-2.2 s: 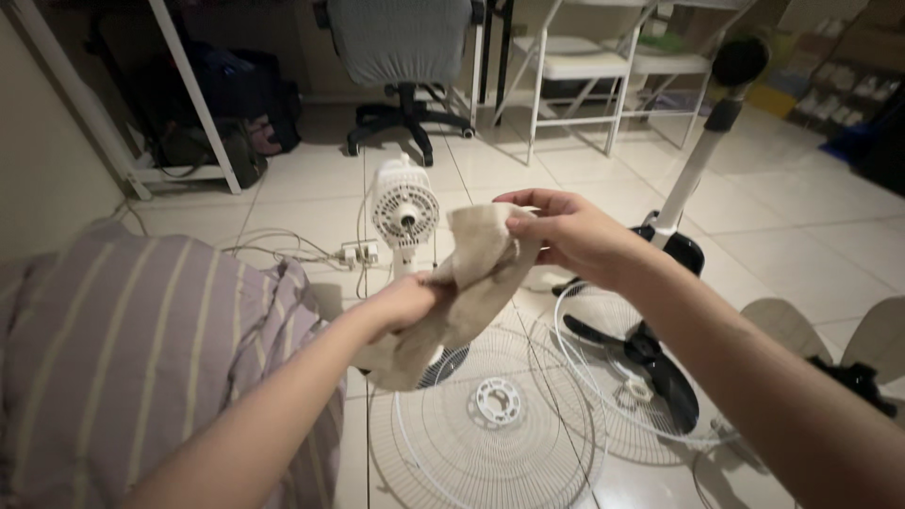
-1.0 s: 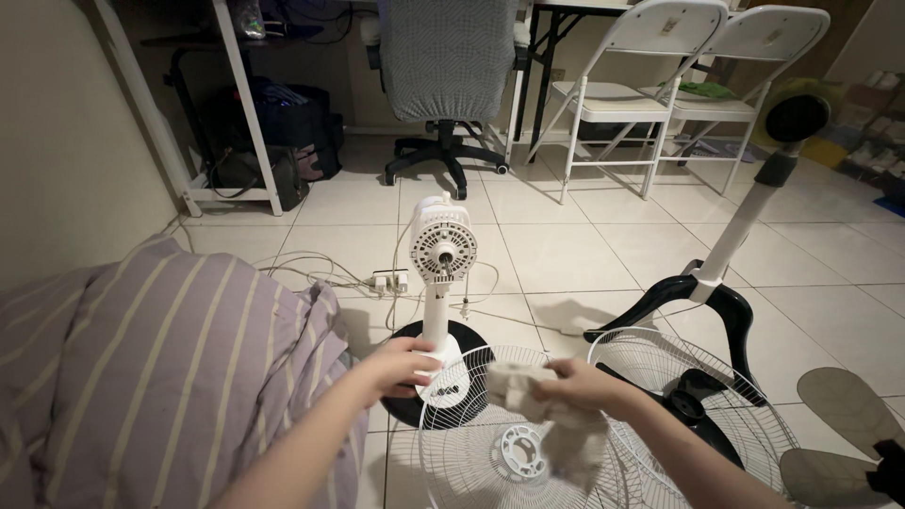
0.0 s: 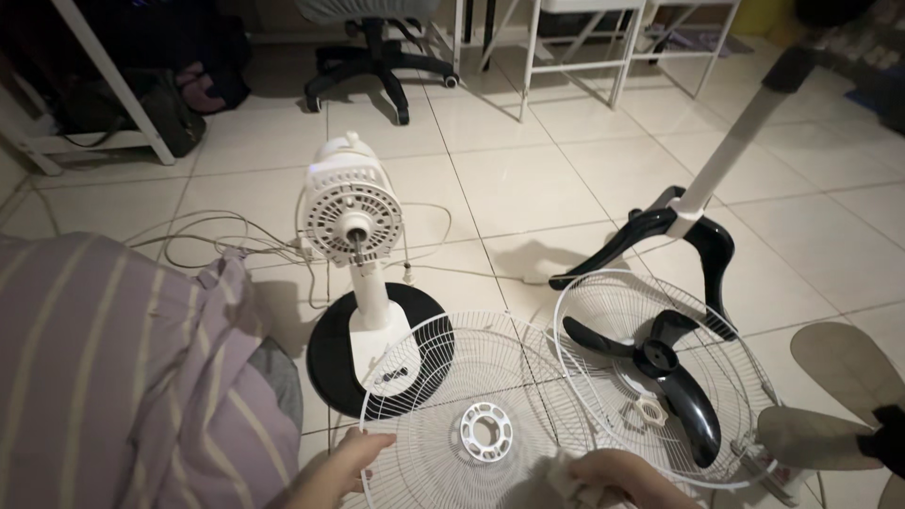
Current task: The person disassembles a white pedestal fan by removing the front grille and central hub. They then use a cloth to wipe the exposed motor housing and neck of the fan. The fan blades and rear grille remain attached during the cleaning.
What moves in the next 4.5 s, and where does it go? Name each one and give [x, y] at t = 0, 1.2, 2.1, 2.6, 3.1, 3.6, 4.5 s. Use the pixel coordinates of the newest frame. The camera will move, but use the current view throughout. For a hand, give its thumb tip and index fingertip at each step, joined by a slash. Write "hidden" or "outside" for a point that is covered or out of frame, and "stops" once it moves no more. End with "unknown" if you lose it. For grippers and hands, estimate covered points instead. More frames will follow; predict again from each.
beige cleaning cloth: [566, 481] [686, 469] [602, 468] [578, 455] [550, 440] [519, 423] [515, 434]
white wire fan grille with ring hub: [485, 431] [458, 483] [552, 386] [552, 400] [540, 379] [551, 374] [586, 376]
wire fan grille holding black blades: [655, 359] [655, 359] [626, 397] [557, 391] [565, 394] stops
left hand: [389, 440]/[367, 439] [264, 429]/[282, 416] [405, 407]/[406, 389] [444, 421]/[437, 406] [458, 422]/[444, 409] [429, 404]/[406, 395] [391, 277]/[377, 275]
right hand: [569, 478]/[583, 483] [692, 460]/[682, 447] [627, 493]/[614, 470] [591, 492]/[575, 468] outside [455, 439]/[470, 424] [464, 464]/[476, 412]

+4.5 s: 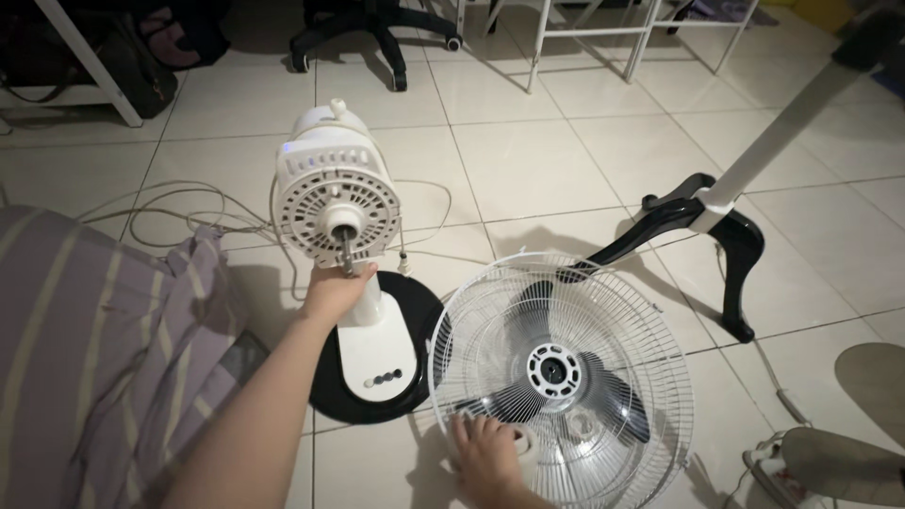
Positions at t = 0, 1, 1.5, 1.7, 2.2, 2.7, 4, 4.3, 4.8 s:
beige cleaning cloth: [512, 447] [609, 412] [612, 388] [483, 391] [429, 423] [473, 439] [544, 432] [447, 487] [467, 456]
white fan body with round black base: [353, 276] [357, 414] outside outside [308, 503] stops
left hand: [375, 268]/[359, 264] [404, 415]/[331, 382] outside/[276, 434] outside/[285, 305] [373, 499]/[349, 306] [370, 490]/[352, 304] [370, 482]/[346, 298] stops
right hand: [455, 481]/[469, 421] [597, 425]/[618, 421] [661, 366]/[625, 351] [490, 391]/[501, 370] [456, 428]/[463, 390] [478, 403]/[476, 348] [551, 414]/[563, 348] [449, 426]/[473, 380] [449, 410]/[449, 382]

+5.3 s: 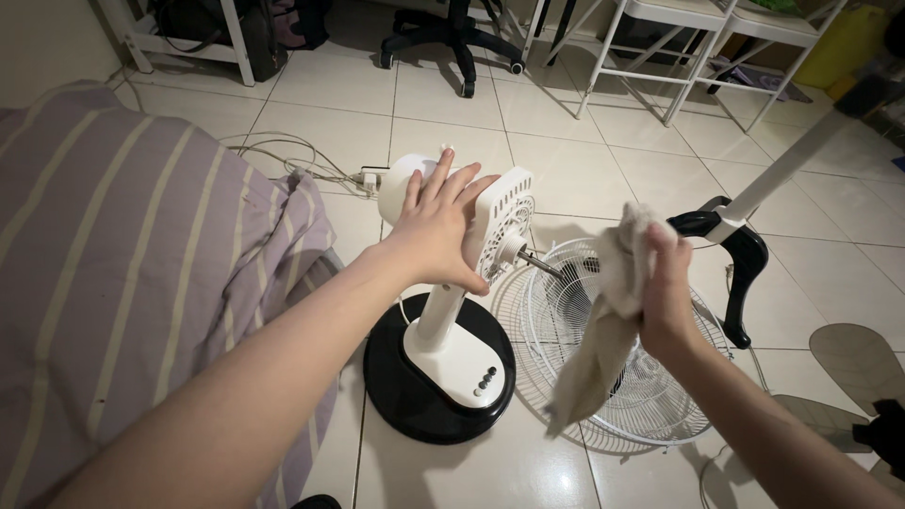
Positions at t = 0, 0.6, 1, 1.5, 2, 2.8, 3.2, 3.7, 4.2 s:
beige cleaning cloth: [608, 311] [549, 349] [558, 305] [550, 322] [563, 304] [545, 348] [543, 337] [548, 323] [532, 352]
right hand: [640, 224]/[621, 234] [536, 280]/[530, 265] [556, 258]/[537, 285] [567, 244]/[553, 264] [558, 252]/[559, 217] [532, 301]/[513, 273] [525, 294]/[517, 268] [539, 278]/[524, 241] [526, 297]/[499, 272]

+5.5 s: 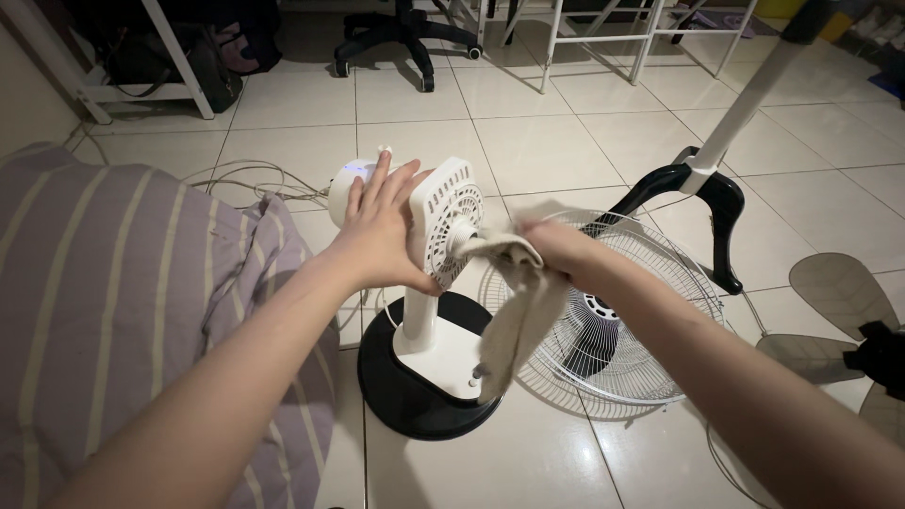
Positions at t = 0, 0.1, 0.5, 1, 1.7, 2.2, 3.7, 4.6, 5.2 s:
beige cleaning cloth: [520, 300] [526, 317] [525, 306] [513, 281] [527, 289] [528, 274] [547, 324] [533, 323] [516, 311]
left hand: [436, 298]/[420, 172] [435, 297]/[420, 171] [431, 296]/[419, 171] [432, 294]/[415, 171] [435, 293]/[418, 166] [437, 289]/[429, 156] stops
right hand: [510, 247]/[501, 252] [520, 257]/[510, 263] [514, 273]/[493, 256] [515, 224]/[510, 212] [520, 243]/[506, 206] [518, 191]/[517, 171] [529, 208]/[522, 182] [481, 243]/[491, 222] [476, 249]/[488, 236]

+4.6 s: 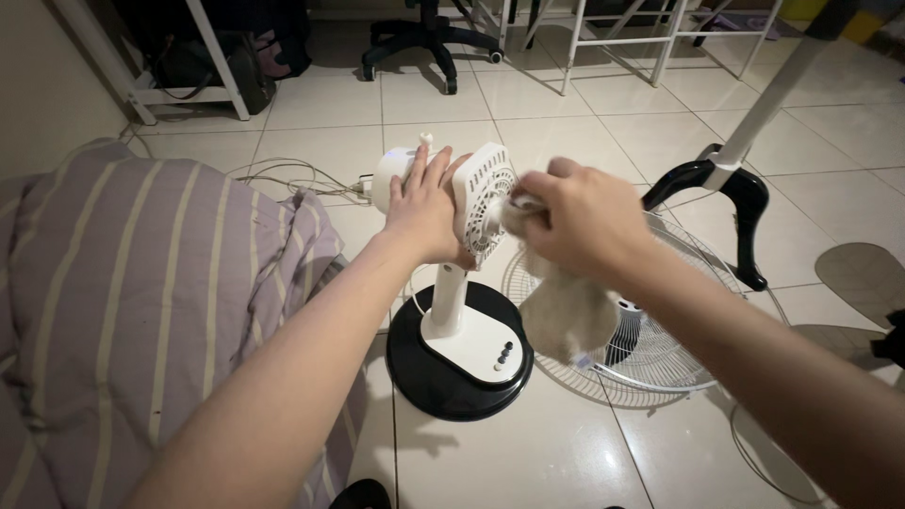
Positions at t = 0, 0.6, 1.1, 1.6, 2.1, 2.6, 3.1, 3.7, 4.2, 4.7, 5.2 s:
beige cleaning cloth: [566, 297] [548, 289] [554, 294] [558, 258] [554, 285] [559, 277] [569, 253] [586, 273] [582, 295] [527, 238] [595, 237]
left hand: [473, 273]/[464, 151] [478, 267]/[466, 148] [479, 267]/[465, 153] [480, 270]/[466, 151] [474, 270]/[467, 151] [475, 271]/[465, 152] [477, 273]/[467, 153] [471, 272]/[460, 146] [474, 280]/[450, 175] [486, 263]/[450, 182] [464, 255]/[436, 135]
right hand: [517, 221]/[525, 202] [510, 229]/[521, 218] [517, 253]/[534, 245] [534, 211]/[534, 164] [543, 228]/[545, 199] [575, 198]/[577, 168] [577, 190]/[582, 164] [591, 192]/[585, 180] [574, 217]/[570, 202] [535, 196]/[535, 201] [601, 193]/[605, 175]

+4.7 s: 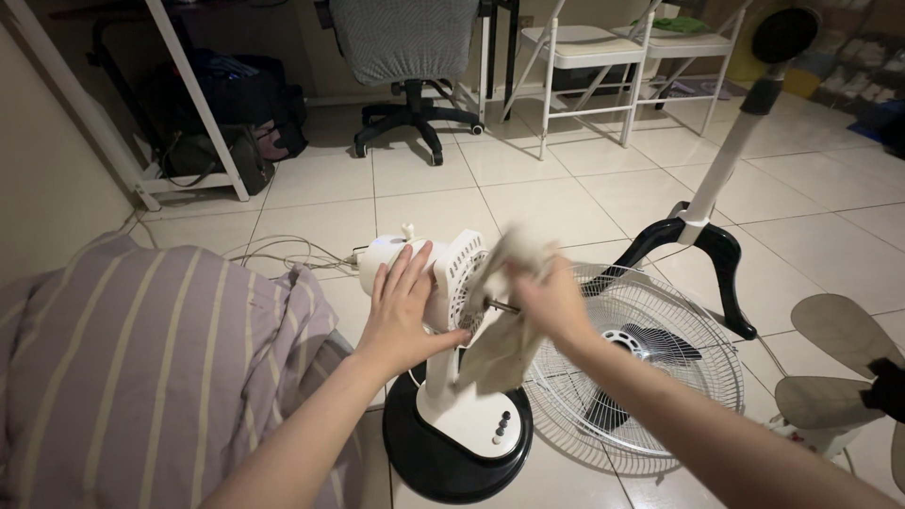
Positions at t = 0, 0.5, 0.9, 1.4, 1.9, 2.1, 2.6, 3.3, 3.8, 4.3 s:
beige cleaning cloth: [506, 314] [568, 311] [431, 334] [440, 295] [447, 295] [414, 358] [487, 357] [463, 296] [443, 334] [469, 368]
white fan body with round black base: [443, 353] [430, 342] [422, 323] [415, 330] [413, 332] [416, 326] [412, 336] [426, 363] [434, 354] [443, 365]
left hand: [467, 341]/[429, 266] [444, 337]/[414, 225] [437, 320]/[447, 239] [451, 352]/[441, 245] [349, 249]/[359, 252] [358, 291]/[375, 285] [430, 372]/[441, 338] [484, 355]/[466, 327] [493, 372]/[497, 344] [482, 405]/[477, 369]
right hand: [510, 274]/[511, 277] [568, 271]/[571, 253] [447, 349]/[433, 307] [466, 278]/[450, 242] [455, 280]/[476, 242] [429, 366]/[412, 347] [494, 362]/[509, 333] [447, 312]/[448, 285] [431, 275]/[436, 245] [465, 397]/[473, 362]

